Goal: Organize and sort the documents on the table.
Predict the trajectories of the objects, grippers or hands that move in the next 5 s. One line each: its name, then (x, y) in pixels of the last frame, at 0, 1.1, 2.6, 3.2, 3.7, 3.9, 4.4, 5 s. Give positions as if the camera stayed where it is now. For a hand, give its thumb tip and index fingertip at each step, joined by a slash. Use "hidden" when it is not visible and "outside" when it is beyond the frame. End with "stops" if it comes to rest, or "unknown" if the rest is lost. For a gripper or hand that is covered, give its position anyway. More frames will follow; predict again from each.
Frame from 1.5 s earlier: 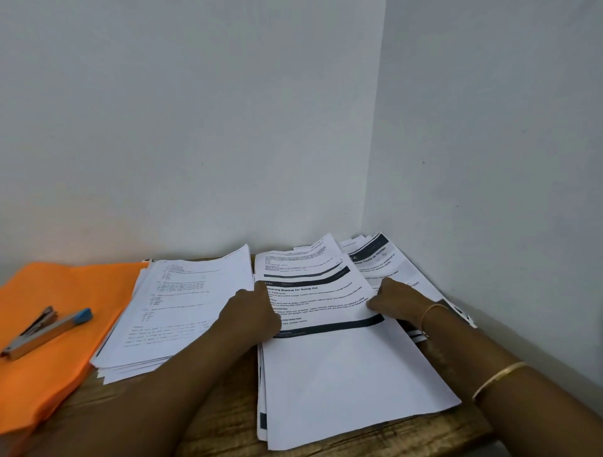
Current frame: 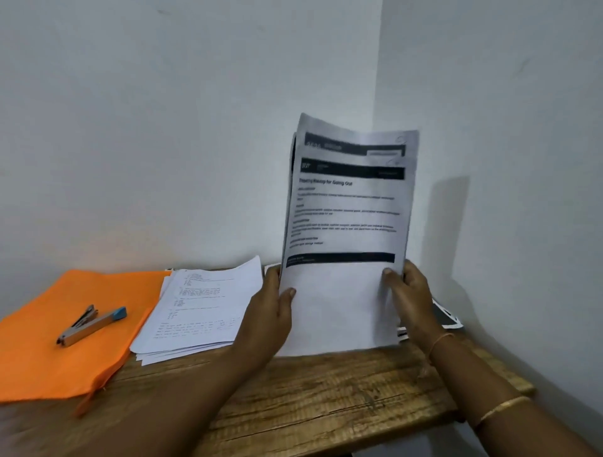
paper stack with thin black bands: (347, 245) (342, 259) (388, 270) (400, 265) (341, 294) (325, 299) (282, 274) (282, 274)
densely printed question papers: (303, 268) (303, 268) (303, 281) (309, 268) (280, 214) (292, 214) (345, 256) (353, 258)
left hand: (292, 283)/(290, 266) (317, 301)/(313, 285) (331, 331)/(327, 294) (298, 292)/(298, 294) (265, 255)/(265, 243) (274, 258)/(274, 243) (302, 330)/(317, 286) (326, 282)/(294, 240)
right hand: (388, 266)/(384, 259) (390, 264)/(389, 281) (435, 303)/(430, 305) (433, 303)/(428, 306) (384, 279)/(386, 281) (362, 286)/(366, 288) (371, 210)/(350, 226) (389, 270)/(376, 247)

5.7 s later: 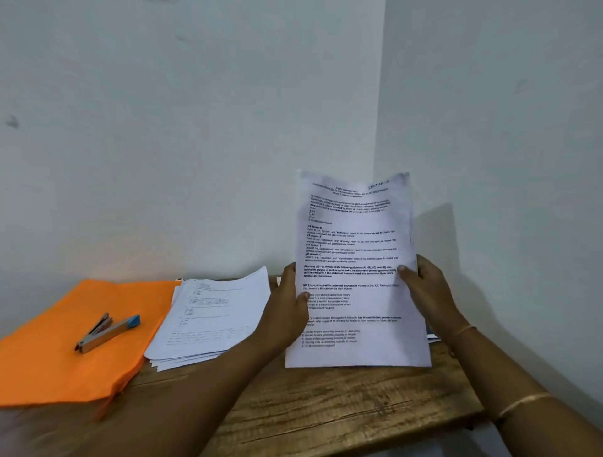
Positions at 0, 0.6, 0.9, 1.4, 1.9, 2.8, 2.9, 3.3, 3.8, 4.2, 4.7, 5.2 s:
densely printed question papers: (356, 273) (353, 337) (336, 327) stops
lightly printed question papers: (212, 314) (212, 314) (212, 314) (212, 314) (212, 314) (202, 279) (198, 277) (191, 268) (195, 281) (201, 279) (205, 290) (182, 261)
printed papers with pen diagrams: hidden hidden hidden hidden hidden (223, 315) (223, 315) (223, 315) (222, 314) (228, 310) (230, 301) (208, 265)
question papers with spaced paragraphs: hidden hidden hidden hidden hidden hidden hidden hidden hidden hidden (243, 311) (221, 315)
left hand: (307, 287)/(304, 261) (229, 313)/(225, 299) (230, 327)/(229, 315) (223, 326)/(217, 309) (249, 340)/(223, 312) (189, 283)/(185, 297) (180, 281)/(179, 295) (173, 278)/(174, 287) (179, 286)/(178, 296) (207, 300)/(218, 259) (229, 311)/(224, 324) (187, 280)/(191, 262)
right hand: (400, 265)/(393, 264) (391, 321)/(394, 314) (370, 315)/(384, 279) (235, 328)/(260, 305) (247, 306)/(257, 289) (267, 278)/(269, 282) (264, 293)/(264, 300) (250, 308)/(254, 306) (255, 298)/(260, 286) (261, 298)/(261, 305) (262, 285)/(256, 296) (267, 312)/(267, 309)

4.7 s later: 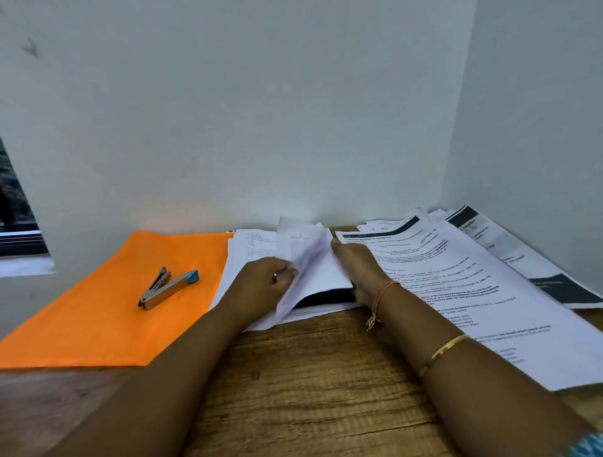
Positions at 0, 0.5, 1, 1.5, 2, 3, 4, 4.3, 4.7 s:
lightly printed question papers: (283, 247) (257, 209) (292, 233) (296, 259) (292, 254) (537, 348) stops
printed papers with pen diagrams: (303, 259) (275, 215) hidden hidden hidden (291, 276) (283, 205) (348, 231) (443, 290)
question papers with spaced paragraphs: (323, 271) (296, 274) (297, 281) hidden hidden hidden (289, 343) stops
left hand: (296, 268)/(292, 284) (248, 233)/(250, 211) (277, 236)/(262, 204) (316, 257)/(268, 276) (333, 280)/(298, 287) (253, 288)/(220, 272) (213, 235)/(207, 227) (280, 241)/(278, 238) (272, 283)/(248, 266)
right hand: (330, 239)/(323, 251) (335, 269)/(338, 267) (334, 259)/(329, 239) (324, 225)/(324, 235) (354, 253)/(351, 254) (490, 285)/(497, 253) (327, 237)/(332, 239) (395, 249)/(396, 246) (489, 277)/(491, 279)

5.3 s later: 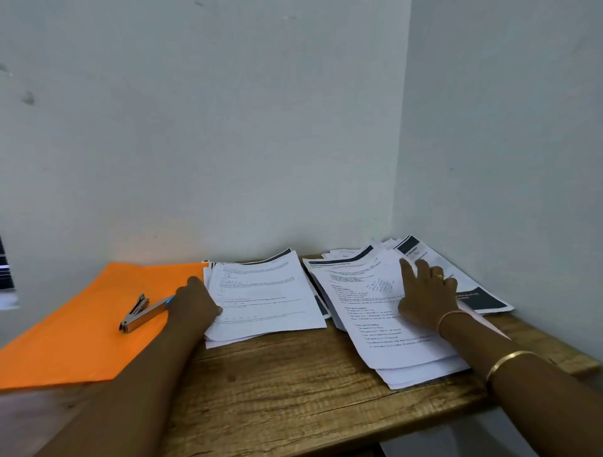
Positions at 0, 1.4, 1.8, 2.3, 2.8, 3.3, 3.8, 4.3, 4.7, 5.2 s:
question papers with spaced paragraphs: (264, 298) (427, 308) (445, 315) (443, 235) (385, 265) (246, 273) (201, 286) (141, 312) (156, 304) (156, 304)
metal stapler with blue tip: (146, 314) (146, 314) (146, 314) (146, 314) (146, 314) (136, 306) (125, 298) (149, 301) (154, 301) (146, 309)
left hand: (223, 308)/(198, 293) (354, 314)/(337, 302) (372, 320)/(344, 292) (351, 268)/(328, 250) (300, 279)/(298, 262) (187, 274)/(185, 275) (113, 299)/(108, 297) (142, 304)/(134, 301) (143, 309)/(143, 281) (266, 291)/(252, 276)
right hand: (402, 297)/(405, 255) (440, 299)/(447, 303) (451, 305)/(451, 303) (435, 252)/(441, 242) (405, 260)/(402, 261) (285, 274)/(282, 264) (255, 280)/(252, 277) (186, 290)/(186, 291) (263, 272)/(273, 279) (292, 292)/(307, 274)

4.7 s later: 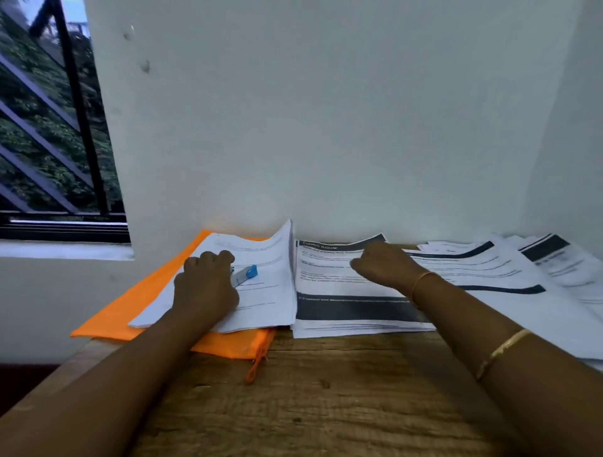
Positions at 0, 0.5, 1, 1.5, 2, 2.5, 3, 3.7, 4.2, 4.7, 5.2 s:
metal stapler with blue tip: (240, 276) (227, 283) stops
black-banded sheet headed Living Room: (349, 285) (349, 285) (386, 273) (387, 276) (421, 221) (432, 213) (435, 222) (483, 227) outside outside outside
black-banded sheet numbered 2644: hidden hidden hidden hidden hidden hidden hidden (354, 218) (389, 226) (399, 242) (399, 245)
left hand: (229, 282)/(231, 254) (354, 282)/(338, 262) (349, 282)/(314, 258) (348, 282)/(312, 262) (333, 245)/(323, 242) (353, 255)/(345, 244) (332, 236)/(336, 238) (315, 233)/(315, 233) (331, 238)/(334, 248) (344, 244)/(350, 254) (345, 249)/(352, 252)
right hand: (353, 260)/(364, 270) (385, 287)/(402, 268) (388, 280)/(393, 270) (397, 276)/(398, 261) (434, 259)/(427, 252) (451, 240)/(462, 260) (458, 245)/(452, 250) (519, 269)/(522, 260) outside outside outside

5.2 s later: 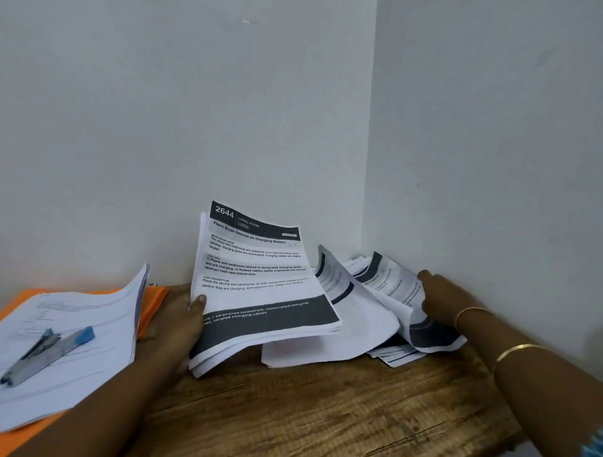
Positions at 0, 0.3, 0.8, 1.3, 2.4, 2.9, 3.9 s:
black-banded sheet headed Living Room: (407, 302) (396, 303) (369, 325) (392, 297) (370, 308) stops
black-banded sheet numbered 2644: (259, 278) (259, 282) (249, 278) (247, 276) (294, 273) (303, 304) (254, 349)
text sheet with thin grey header: hidden hidden hidden hidden (201, 264) (181, 249) (230, 250)
left hand: (201, 290)/(211, 292) (199, 292)/(208, 294) (189, 291)/(196, 293) (187, 291)/(195, 295) (158, 271)/(153, 273) (126, 265)/(129, 276) (168, 264)/(160, 263)
right hand: (427, 298)/(422, 284) (405, 285)/(399, 274) (340, 292)/(335, 287) (352, 320)/(348, 306) (337, 262)/(334, 265) (330, 283)/(331, 281) (275, 268)/(283, 271)

